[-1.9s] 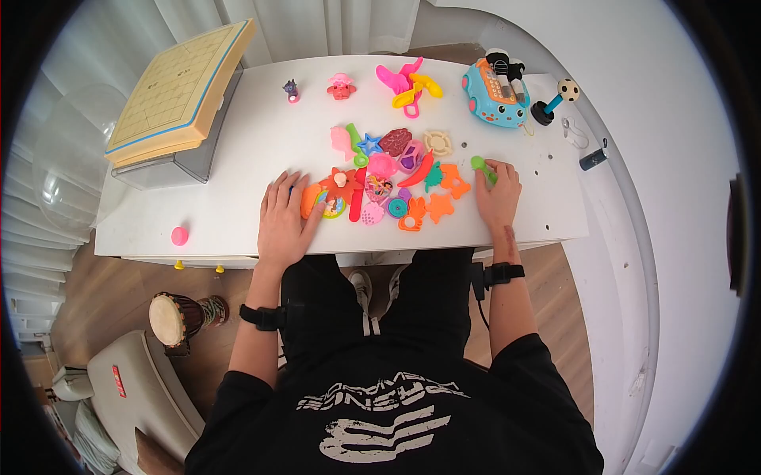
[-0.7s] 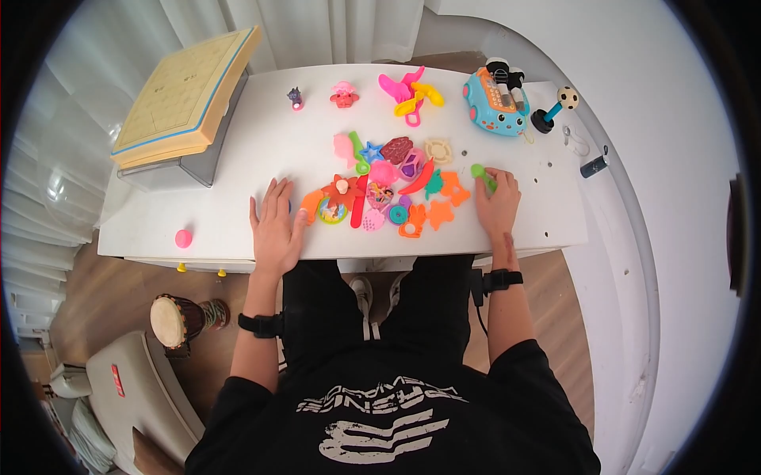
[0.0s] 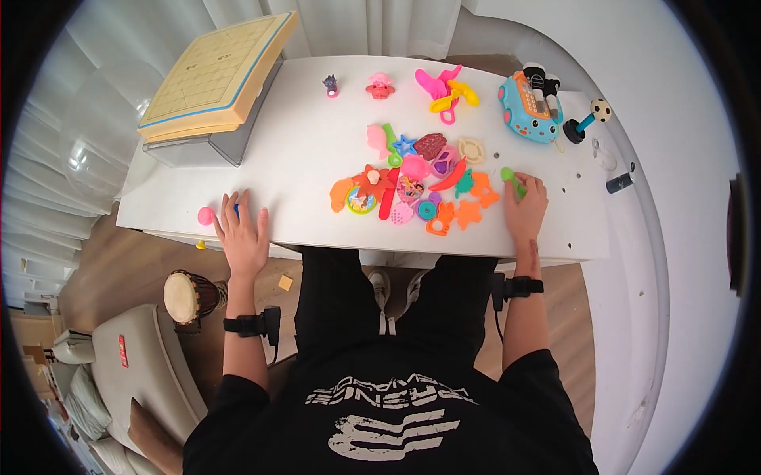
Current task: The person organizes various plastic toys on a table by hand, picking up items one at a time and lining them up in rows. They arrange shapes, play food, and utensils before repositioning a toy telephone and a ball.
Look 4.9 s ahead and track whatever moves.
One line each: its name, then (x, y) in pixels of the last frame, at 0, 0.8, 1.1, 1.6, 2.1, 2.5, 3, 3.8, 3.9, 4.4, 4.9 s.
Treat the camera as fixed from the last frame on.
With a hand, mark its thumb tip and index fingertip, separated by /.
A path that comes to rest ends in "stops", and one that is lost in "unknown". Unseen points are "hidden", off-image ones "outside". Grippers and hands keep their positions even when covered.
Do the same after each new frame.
orange car-shaped mold: (340, 192) (340, 192) (340, 192) (340, 192) (323, 199) (309, 204) (291, 211) (278, 219) stops
left hand: (263, 211)/(244, 191) (266, 218)/(245, 199) (266, 217)/(244, 199) (269, 217)/(241, 196) (375, 216)/(368, 173) (374, 213)/(352, 168) (288, 229)/(289, 207) (299, 234)/(283, 217) (298, 233)/(283, 216) (305, 230)/(288, 208) (368, 239)/(359, 201)

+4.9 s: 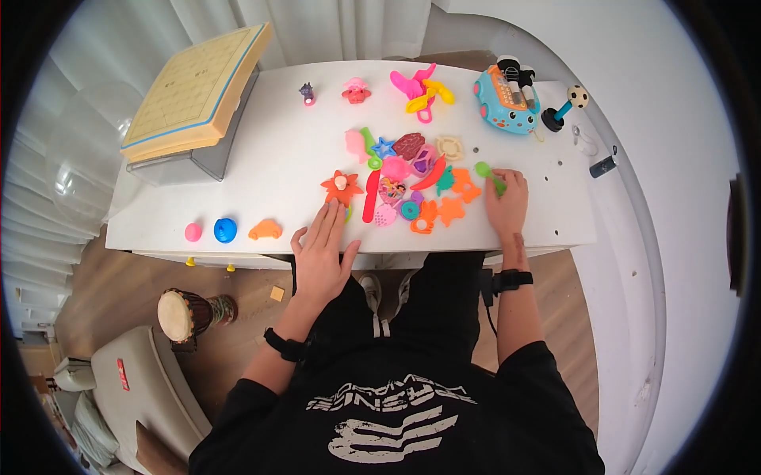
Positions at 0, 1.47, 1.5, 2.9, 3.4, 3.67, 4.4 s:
round green princess toy: (339, 213) (318, 222) stops
red-orange spiky leaf toy: (341, 186) (349, 180) (349, 178) (317, 158) stops
pink heart princess toy: (391, 190) (391, 190) (391, 190) hidden (403, 185) (405, 209) (391, 208)
pink strawberry mold: (384, 215) (384, 215) (384, 215) hidden hidden (408, 237) hidden
orange star-shaped mold: (451, 210) (451, 210) (451, 210) (451, 210) (465, 207) stops
left hand: (354, 243)/(342, 206) (371, 218)/(357, 189) (373, 217)/(359, 188) (439, 226)/(426, 178) (427, 232)/(407, 185) (411, 247)/(406, 210) (394, 242)/(399, 213)
right hand: (490, 180)/(494, 171) (489, 180)/(494, 172) (489, 180)/(494, 172) (485, 178)/(497, 165) (449, 207)/(465, 168) (451, 203)/(466, 168) (404, 255)/(405, 231)

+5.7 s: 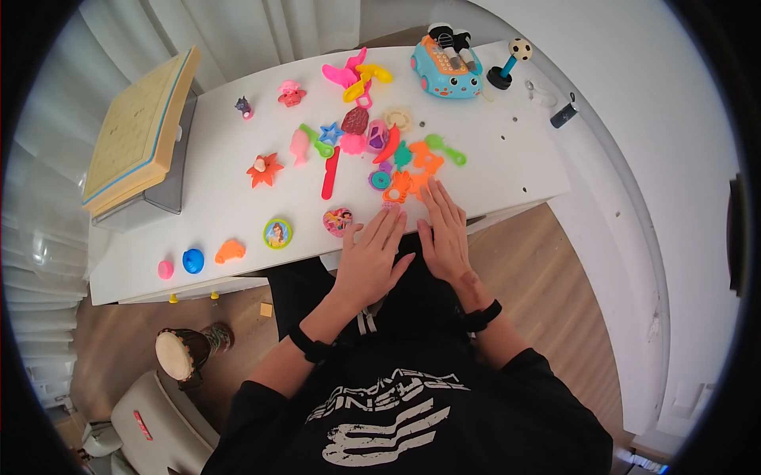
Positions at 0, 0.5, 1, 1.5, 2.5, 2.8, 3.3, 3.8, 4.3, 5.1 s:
orange star-shaped mold: (422, 185) (444, 194) stops
orange rabbit cutter: (397, 188) (397, 188) (399, 185) (432, 184) (488, 183) (488, 183) (488, 183) (486, 186) (493, 188) (493, 188)
left hand: (408, 255)/(403, 215) (410, 252)/(406, 212) (406, 255)/(406, 211) (404, 255)/(405, 213) (369, 239)/(366, 215) (348, 226)/(343, 209) (421, 236)/(411, 202) (422, 243)/(421, 212) (435, 259)/(442, 229) (422, 257)/(429, 232)
right hand: (424, 219)/(425, 186) (438, 219)/(442, 192) (403, 198)/(407, 187) (444, 177)/(447, 173) (445, 220)/(443, 206) (458, 213)/(454, 198) (443, 219)/(444, 199) (479, 208)/(489, 184) (444, 171)/(450, 146) (425, 166)/(428, 156)

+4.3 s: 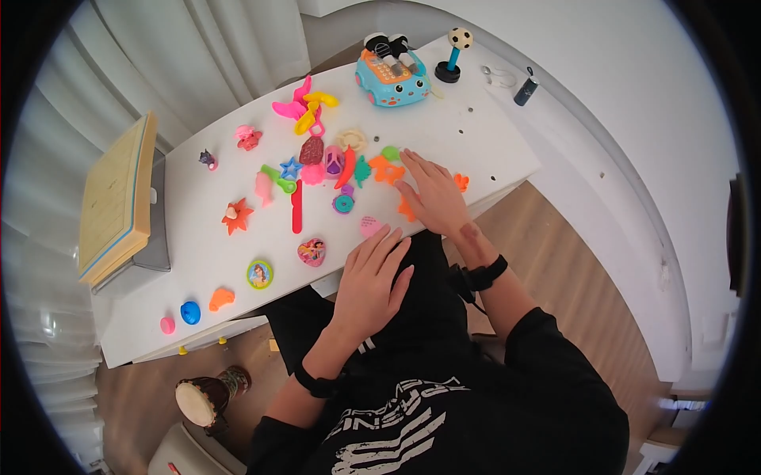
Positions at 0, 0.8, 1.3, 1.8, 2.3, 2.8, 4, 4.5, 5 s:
orange bear cutter: (386, 170) (384, 173) (486, 160) (490, 164) stops
teal and purple toy: (344, 202) (344, 202) (344, 202) (344, 202) (337, 207) (334, 216) (525, 161) stops
green plastic scoop: (395, 156) (401, 151) (407, 157) (407, 157) (407, 157) (407, 157) (407, 157) (407, 157) (396, 130)
left hand: (406, 270)/(406, 240) (393, 271)/(395, 246) (398, 269)/(402, 248) (395, 269)/(399, 249) (353, 259)/(354, 243) (261, 219)/(250, 207) (217, 243)/(208, 232) (245, 240)/(233, 211) (249, 231)/(237, 201)
right hand: (401, 182)/(402, 156) (384, 181)/(385, 170) (483, 167)/(482, 155) (461, 162)/(463, 146) (337, 215)/(336, 204) (335, 225)/(330, 212) (522, 162)/(520, 151) (410, 174)/(409, 155) (382, 168)/(382, 141)

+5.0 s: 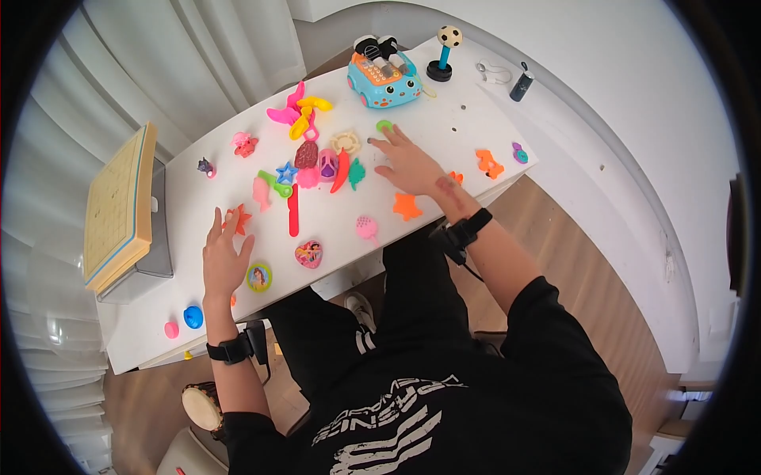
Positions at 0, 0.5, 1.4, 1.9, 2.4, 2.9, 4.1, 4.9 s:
teal dinosaur mold: (356, 173) (361, 175) (498, 120) stops
green plastic scoop: (388, 131) (393, 134) (393, 134) (393, 134) (440, 122) hidden (473, 126) (473, 126)
red toy chili pepper: (341, 171) (341, 171) (341, 171) (341, 171) (341, 171) (341, 171) (433, 131) (434, 134)
left hand: (247, 236)/(235, 207) (241, 235)/(240, 217) (236, 234)/(237, 220) stops
right hand: (376, 169)/(375, 143) (357, 194)/(360, 174) (494, 121)/(496, 112) (428, 131)/(427, 120) (443, 134)/(435, 130) (441, 127)/(438, 116) (433, 140)/(431, 135) (449, 184)/(457, 165)

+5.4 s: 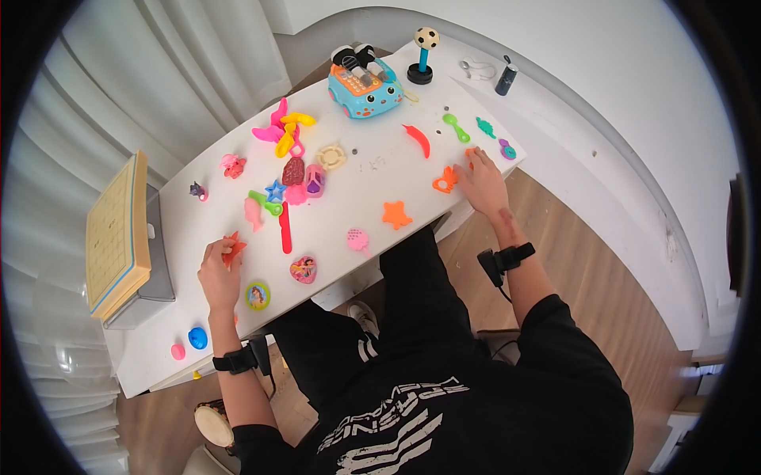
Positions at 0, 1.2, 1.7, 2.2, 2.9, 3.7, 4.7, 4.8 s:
orange rabbit cutter: (446, 179) (446, 179) (446, 179) (446, 179) (446, 179) (452, 181) (470, 171) (469, 170)
orange bear cutter: (473, 156) (480, 159) (481, 157) (482, 155) (492, 157) stops
red toy chili pepper: (419, 139) (419, 139) (419, 139) (419, 139) (424, 131) (444, 130) stops
right hand: (457, 166)/(471, 150) (502, 153)/(502, 149) (456, 141)/(459, 140) (474, 171)/(478, 158) (412, 150)/(418, 138) (440, 194)/(448, 172) (434, 188)/(449, 161) (431, 190)/(445, 162)

